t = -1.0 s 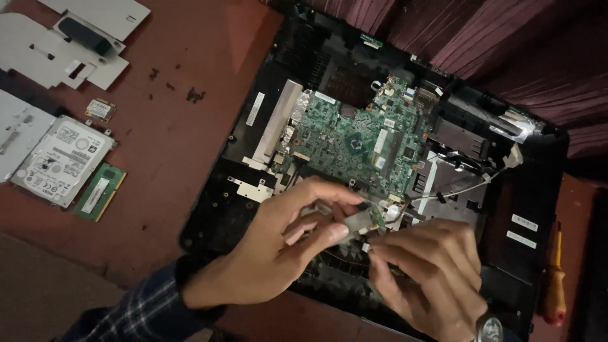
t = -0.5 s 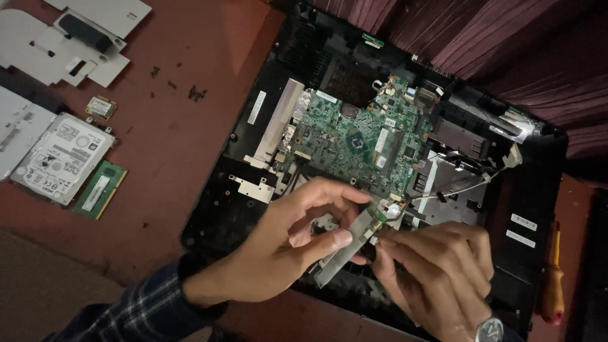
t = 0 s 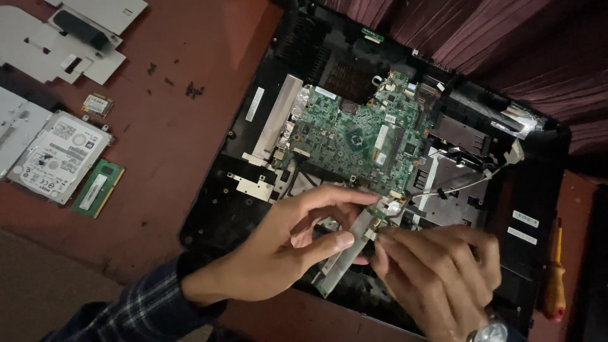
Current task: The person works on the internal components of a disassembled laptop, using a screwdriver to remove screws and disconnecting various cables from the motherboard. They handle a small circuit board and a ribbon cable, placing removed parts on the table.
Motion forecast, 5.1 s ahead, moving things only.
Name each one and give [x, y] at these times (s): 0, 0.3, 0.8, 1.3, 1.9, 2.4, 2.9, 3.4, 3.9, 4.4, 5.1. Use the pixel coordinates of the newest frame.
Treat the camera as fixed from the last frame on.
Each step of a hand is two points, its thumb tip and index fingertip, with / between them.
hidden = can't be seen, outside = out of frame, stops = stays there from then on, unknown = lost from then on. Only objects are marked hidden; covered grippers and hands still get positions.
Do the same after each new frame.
narrow grey-covered circuit board: [346, 253] [344, 249] [347, 238] [346, 242] [350, 246] [347, 247] [355, 245] [358, 275] [351, 258] [343, 231] [339, 232]
thin cable with white connector: [373, 236] [369, 232] [369, 229] [370, 232] [372, 239] [367, 242] [374, 245] hidden hidden hidden [361, 247]
left hand: [351, 233]/[375, 197] [353, 234]/[370, 200] [349, 230]/[367, 196] [349, 233]/[370, 201] [352, 236]/[376, 207] [351, 237]/[374, 208] [365, 243]/[394, 218] [369, 298]/[395, 277] [365, 281]/[389, 271] [353, 252]/[361, 245] [328, 250]/[350, 223]
right hand: [371, 243]/[382, 237] [370, 241]/[373, 238] [367, 237]/[373, 225] [369, 239]/[376, 226] [369, 246]/[373, 234] [367, 247]/[371, 232] [392, 263]/[394, 258] [388, 247]/[386, 228] [402, 208]/[394, 194] [419, 221]/[406, 217] [369, 262]/[364, 249]

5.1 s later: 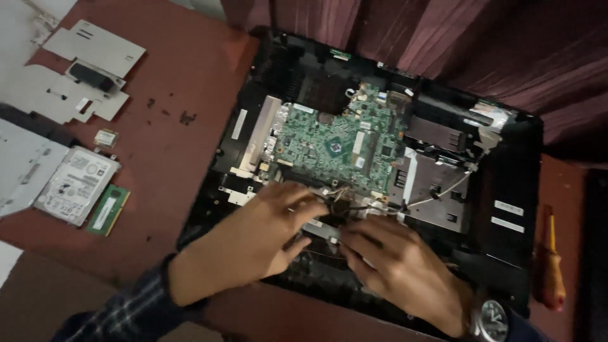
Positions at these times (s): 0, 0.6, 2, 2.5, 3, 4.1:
yellow and red screwdriver: [551, 259] [551, 259] hidden hidden [490, 285] [447, 327]
left hand: [308, 246]/[324, 219] [289, 236]/[303, 211] [141, 224]/[159, 217] [161, 257]/[154, 252] [146, 264]/[145, 253] [367, 293]/[355, 278]

